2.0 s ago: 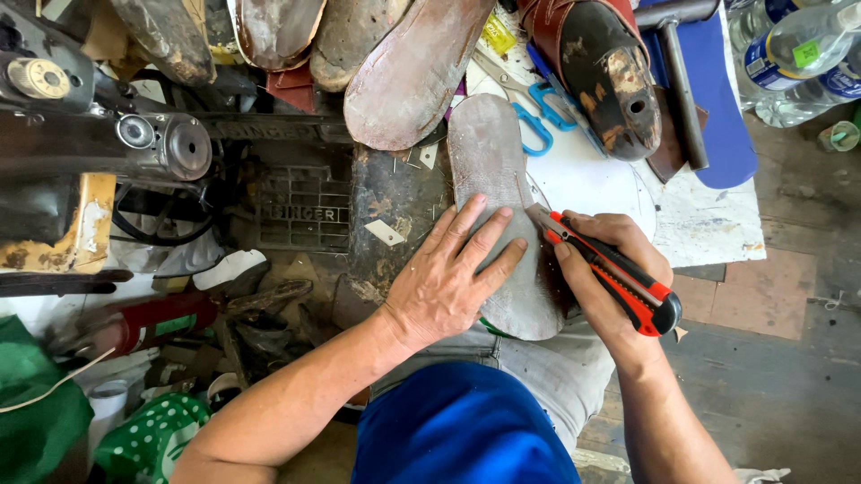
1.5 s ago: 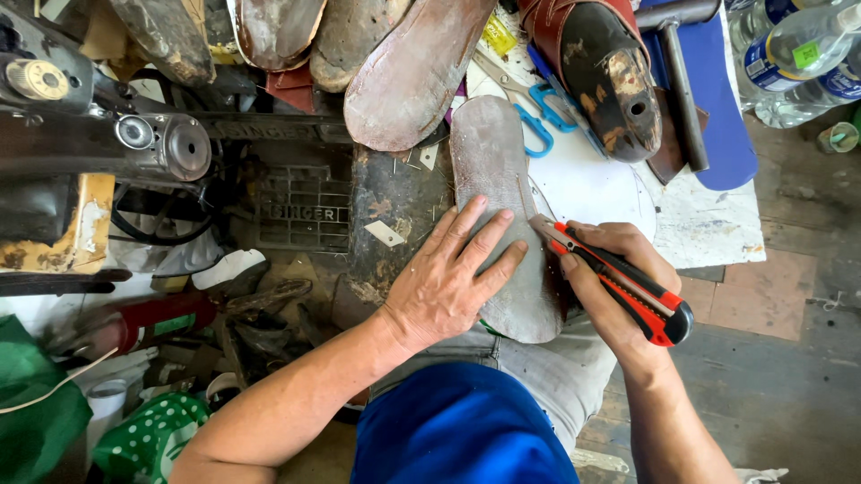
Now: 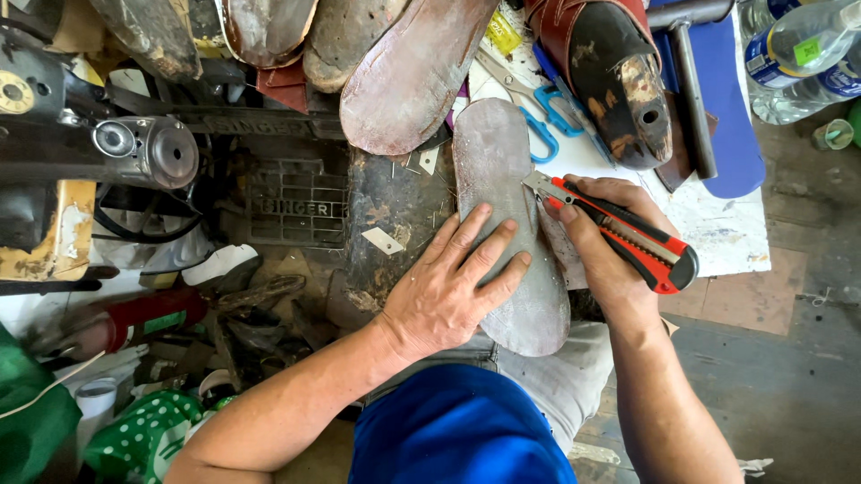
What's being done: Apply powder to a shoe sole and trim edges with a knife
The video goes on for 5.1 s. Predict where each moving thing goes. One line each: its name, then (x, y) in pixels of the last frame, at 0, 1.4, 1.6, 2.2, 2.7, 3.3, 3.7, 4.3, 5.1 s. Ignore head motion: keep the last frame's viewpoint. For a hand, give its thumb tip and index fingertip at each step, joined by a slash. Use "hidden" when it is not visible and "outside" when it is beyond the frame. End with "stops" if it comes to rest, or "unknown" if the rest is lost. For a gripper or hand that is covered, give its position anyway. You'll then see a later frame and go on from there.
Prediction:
red and black utility knife: (619, 233) (616, 277) (621, 285) (629, 305) (658, 270) (630, 246) (613, 255) (624, 278) (637, 182)
small black knife end cap: (685, 268) (679, 316) (683, 326) (697, 349) (733, 320) (698, 288) (673, 298) (693, 314) (703, 147)
right hand: (566, 207)/(583, 192) (566, 250)/(578, 235) (570, 258)/(580, 244) (576, 278)/(587, 264) (604, 238)/(621, 226) (579, 220)/(597, 205) (566, 225)/(580, 213) (570, 247)/(579, 233) (582, 219)/(571, 208)

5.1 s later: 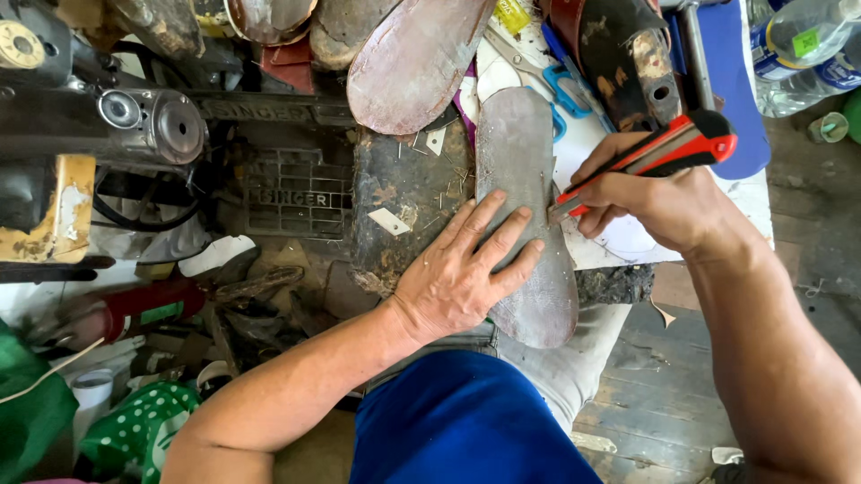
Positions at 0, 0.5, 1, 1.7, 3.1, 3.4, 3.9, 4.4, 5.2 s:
brown leather shoe sole: (523, 215) (522, 218) (528, 224) (587, 252) (539, 236) (557, 216) (573, 225) (567, 240) (482, 185)
red and black utility knife: (646, 161) (651, 264) (667, 200) (687, 285) (742, 255) (780, 323) (737, 314) (728, 304) (811, 355)
small black knife end cap: (712, 125) (730, 286) (675, 150) (693, 226) hidden (426, 178) stops
left hand: (507, 265)/(536, 246) (504, 264)/(537, 248) (513, 276)/(550, 289) (554, 254)/(573, 203) (533, 160)/(550, 172) (554, 209)/(559, 169) (575, 222)/(576, 189) (570, 230)/(574, 189) (477, 155)/(470, 110)
right hand: (590, 199)/(579, 188) (586, 241)/(591, 232) (618, 208)/(597, 212) (608, 279)/(615, 276) (722, 255)/(731, 239) (736, 296)/(786, 294) (683, 285)/(712, 276) (680, 269)/(710, 264) (768, 321)/(799, 320)

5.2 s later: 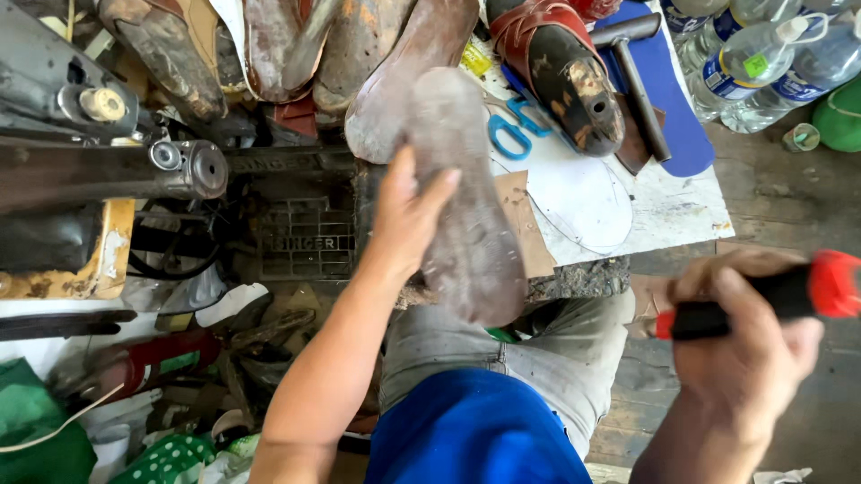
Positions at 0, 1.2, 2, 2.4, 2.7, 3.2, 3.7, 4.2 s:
brown leather shoe sole: (464, 196) (478, 168) stops
red and black utility knife: (753, 302) (721, 261) (612, 208) (609, 204) (606, 206) (597, 216) (599, 224) (597, 234)
left hand: (457, 171)/(449, 137) (523, 302)/(527, 247) (522, 278)/(520, 238) stops
right hand: (715, 279)/(739, 274) (726, 254)/(708, 231) (579, 197)/(586, 184) (574, 195)/(579, 183) (572, 197)/(577, 183) (555, 206)/(561, 195) (561, 213)/(568, 200) (562, 222)/(572, 211)

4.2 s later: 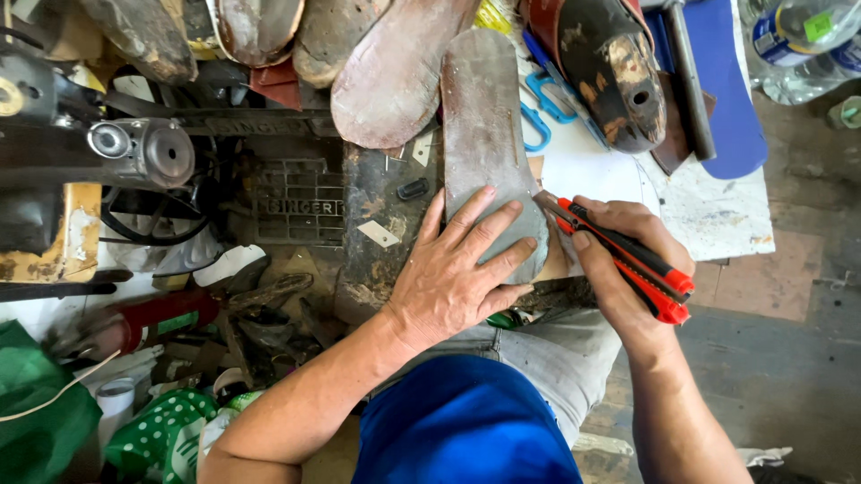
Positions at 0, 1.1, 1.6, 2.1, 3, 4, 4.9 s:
red and black utility knife: (620, 254) (624, 271) (636, 233) (630, 231) (621, 247) (616, 272) (633, 251)
right hand: (580, 235)/(593, 225) (587, 245)/(598, 235) (595, 213)/(605, 198) (588, 210)/(599, 197) (578, 230)/(586, 213) (579, 249)/(591, 235) (582, 229)/(589, 216)

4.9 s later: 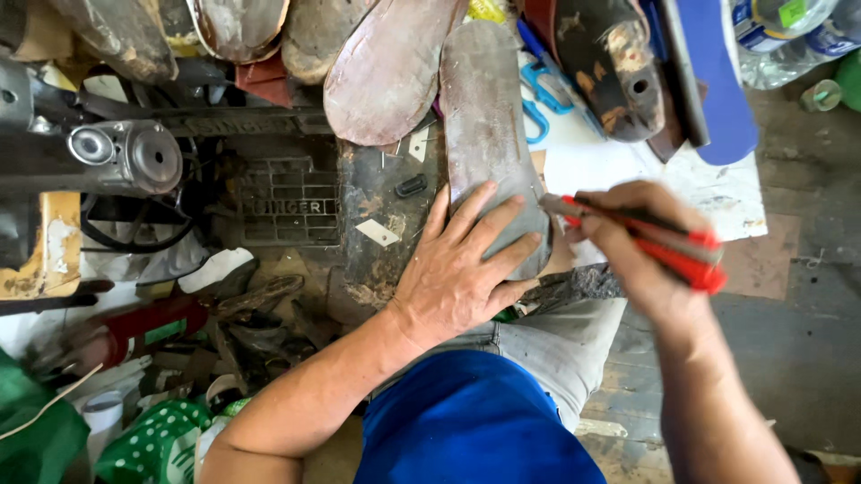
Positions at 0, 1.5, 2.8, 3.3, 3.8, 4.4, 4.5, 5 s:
red and black utility knife: (638, 238) (639, 219) (663, 259) (649, 256) (636, 259) (630, 276) (630, 277) (629, 293)
right hand: (586, 218)/(592, 204) (598, 200)/(607, 185) (631, 232)/(641, 220) (612, 230)/(617, 217) (589, 231)/(594, 222) (590, 246)/(599, 236) (589, 249)/(598, 239) (593, 263)/(600, 257)

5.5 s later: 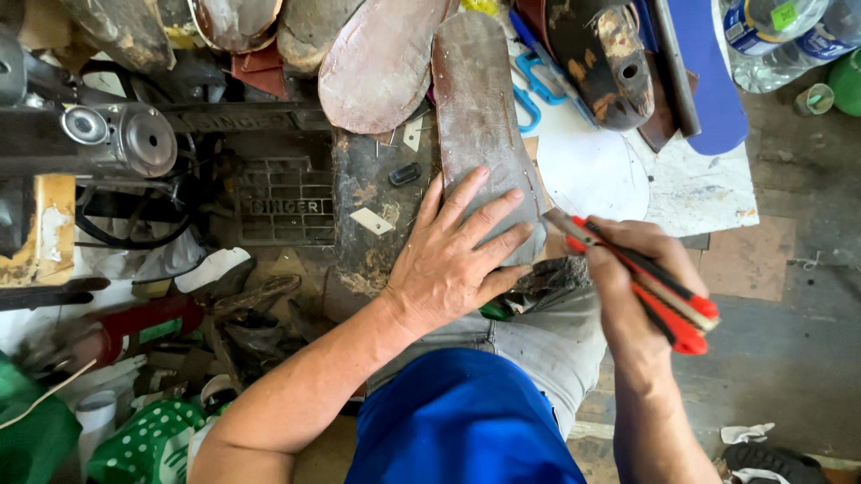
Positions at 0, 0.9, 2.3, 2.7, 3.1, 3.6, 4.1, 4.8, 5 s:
red and black utility knife: (636, 278) (623, 251) (646, 277) (638, 249) (637, 245) (631, 271) (652, 190) (721, 238) (623, 254)
left hand: (530, 269)/(526, 227) (531, 268)/(528, 227) (531, 270)/(528, 228) (533, 268)/(527, 226) (533, 267)/(527, 225) (529, 266)/(525, 225) (528, 266)/(525, 228) (532, 294)/(517, 250) (524, 315)/(521, 281)
right hand: (598, 247)/(608, 237) (583, 220)/(593, 211) (605, 246)/(616, 233) (601, 222)/(615, 215) (598, 221)/(609, 210) (584, 239)/(593, 230) (593, 197)/(587, 188) (636, 239)/(622, 237) (564, 253)/(555, 230)

